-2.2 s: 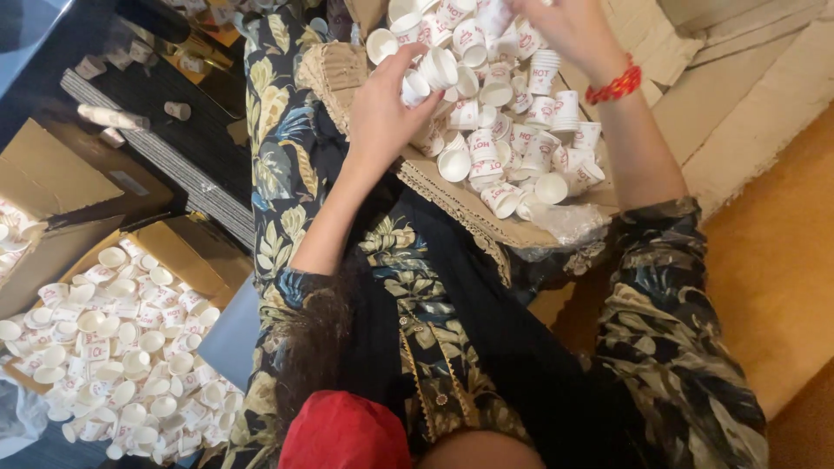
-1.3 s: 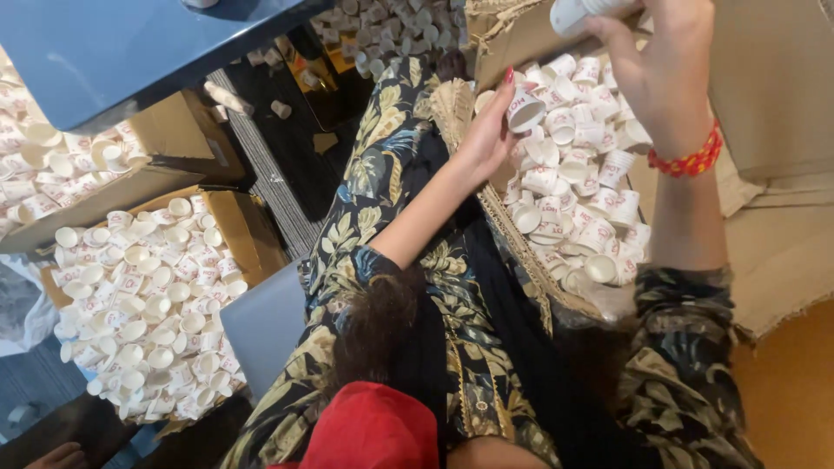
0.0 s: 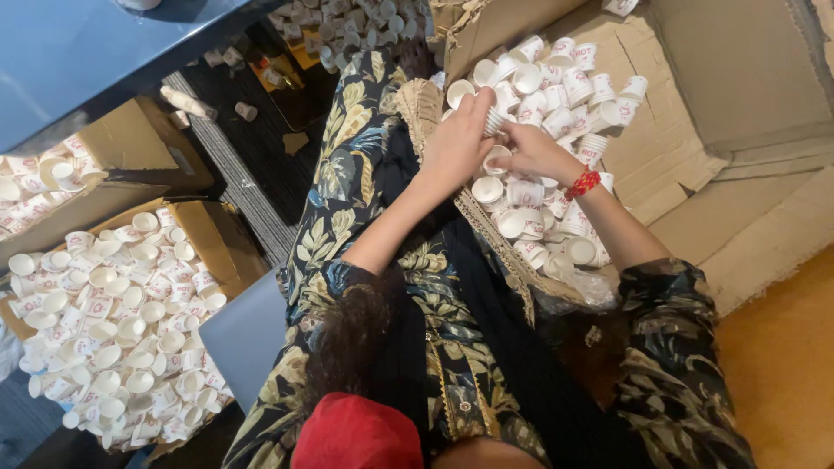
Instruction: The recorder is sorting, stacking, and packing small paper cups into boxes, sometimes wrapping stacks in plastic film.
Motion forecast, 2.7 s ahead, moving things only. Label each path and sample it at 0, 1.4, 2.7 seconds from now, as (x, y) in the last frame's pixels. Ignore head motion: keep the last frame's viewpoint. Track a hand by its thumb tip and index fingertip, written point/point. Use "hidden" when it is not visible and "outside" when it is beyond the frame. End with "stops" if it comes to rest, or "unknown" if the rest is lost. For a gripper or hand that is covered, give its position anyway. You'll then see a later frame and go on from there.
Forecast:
left hand: (495, 140)/(491, 97) (491, 155)/(517, 103) (484, 154)/(506, 101)
right hand: (497, 155)/(500, 140) (528, 110)/(526, 91) (529, 130)/(528, 127)

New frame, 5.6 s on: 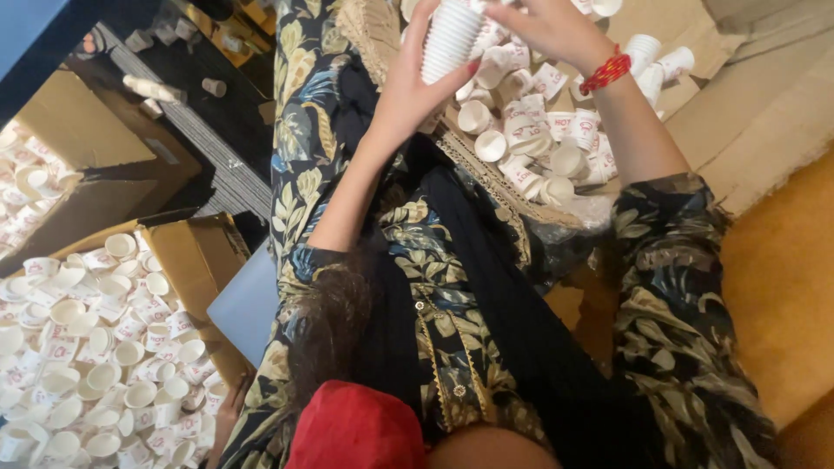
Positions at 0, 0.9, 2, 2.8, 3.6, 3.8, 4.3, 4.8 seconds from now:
stack of nested paper cups: (450, 42) (501, 40) (527, 108) (568, 145) (560, 111) (552, 133) (509, 113) (522, 125)
small bunch of white paper cups: hidden hidden (625, 73) (641, 98) hidden hidden hidden hidden
left hand: (473, 72)/(444, 1) (520, 77)/outside (533, 137)/(547, 53) (559, 165)/(594, 109) (547, 149)/(570, 68) (533, 162)/(570, 85) (510, 149)/(513, 69) (516, 160)/(528, 83)

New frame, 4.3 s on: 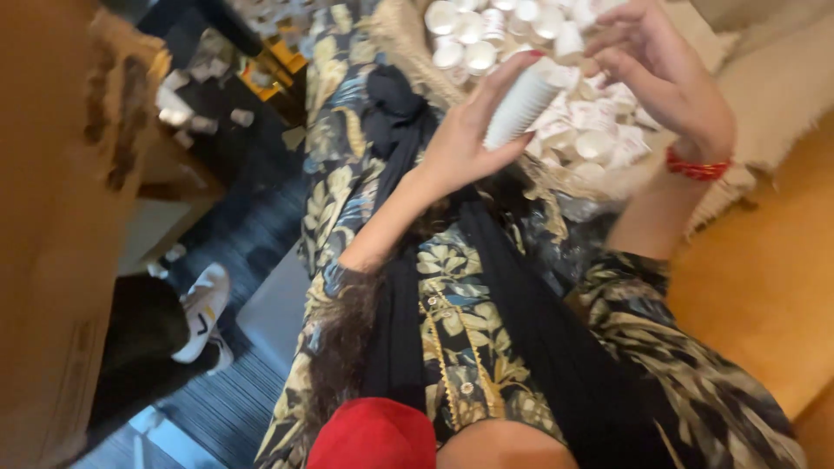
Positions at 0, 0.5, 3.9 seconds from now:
stack of nested paper cups: (524, 104) (538, 115) (539, 114)
left hand: (527, 140)/(524, 60) (535, 151)/(540, 73) (530, 158)/(534, 72)
right hand: (605, 66)/(595, 41) (572, 97)/(556, 82) unknown

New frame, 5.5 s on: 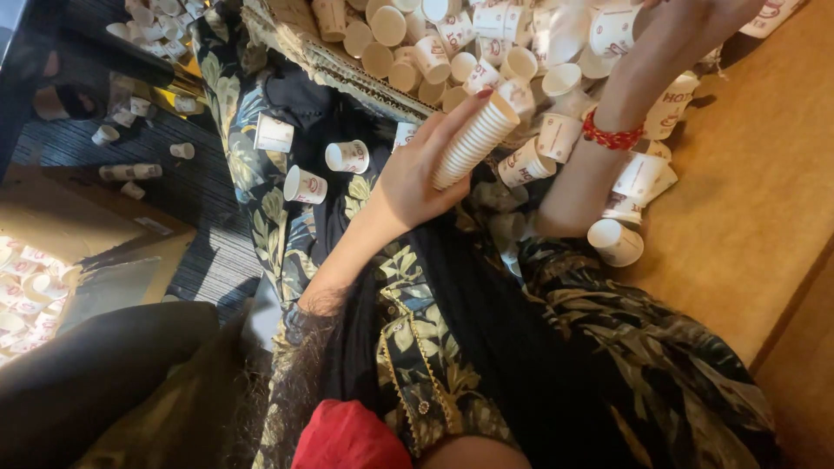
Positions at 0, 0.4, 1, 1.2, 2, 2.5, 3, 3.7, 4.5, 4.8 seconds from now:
stack of nested paper cups: (477, 138) (476, 133) (469, 128) (460, 131) (456, 131) (448, 129) (399, 91) (456, 128) (258, 152) (192, 158)
left hand: (466, 175)/(478, 93) (468, 175)/(473, 86) (464, 172)/(468, 82) (462, 174)/(460, 82) (462, 165)/(453, 79) (461, 164)/(436, 61) (432, 131)/(375, 33) (449, 157)/(474, 107) (207, 194)/(273, 75) (174, 170)/(224, 99)
right hand: outside outside outside outside outside (472, 89)/(429, 41) (511, 119)/(499, 68) (515, 74)/(498, 58) (416, 119)/(392, 120) (344, 160)/(334, 171)

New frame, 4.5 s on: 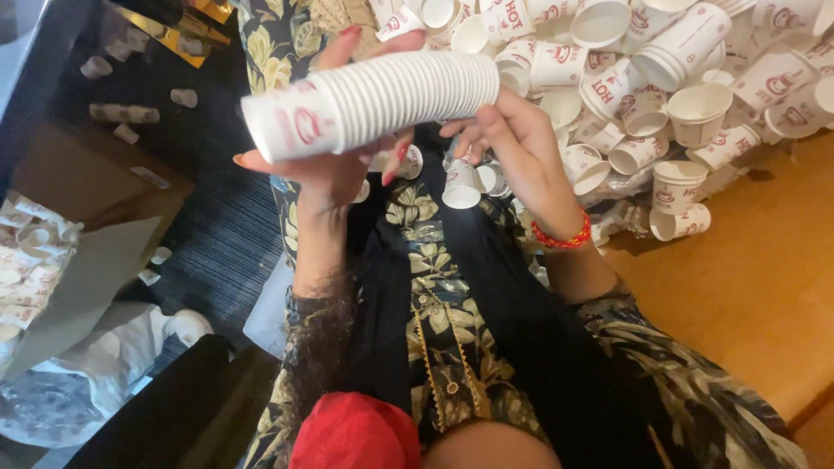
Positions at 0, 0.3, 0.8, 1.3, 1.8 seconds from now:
stack of nested paper cups: (375, 102) (284, 101) outside outside outside
left hand: (302, 136)/(368, 38) (243, 114)/(301, 54) (59, 170)/(74, 115) outside (374, 161)/(336, 140)
right hand: (489, 107)/(460, 105) (405, 136)/(388, 146) (173, 139)/(149, 96) (87, 175)/(46, 158) (552, 196)/(548, 196)

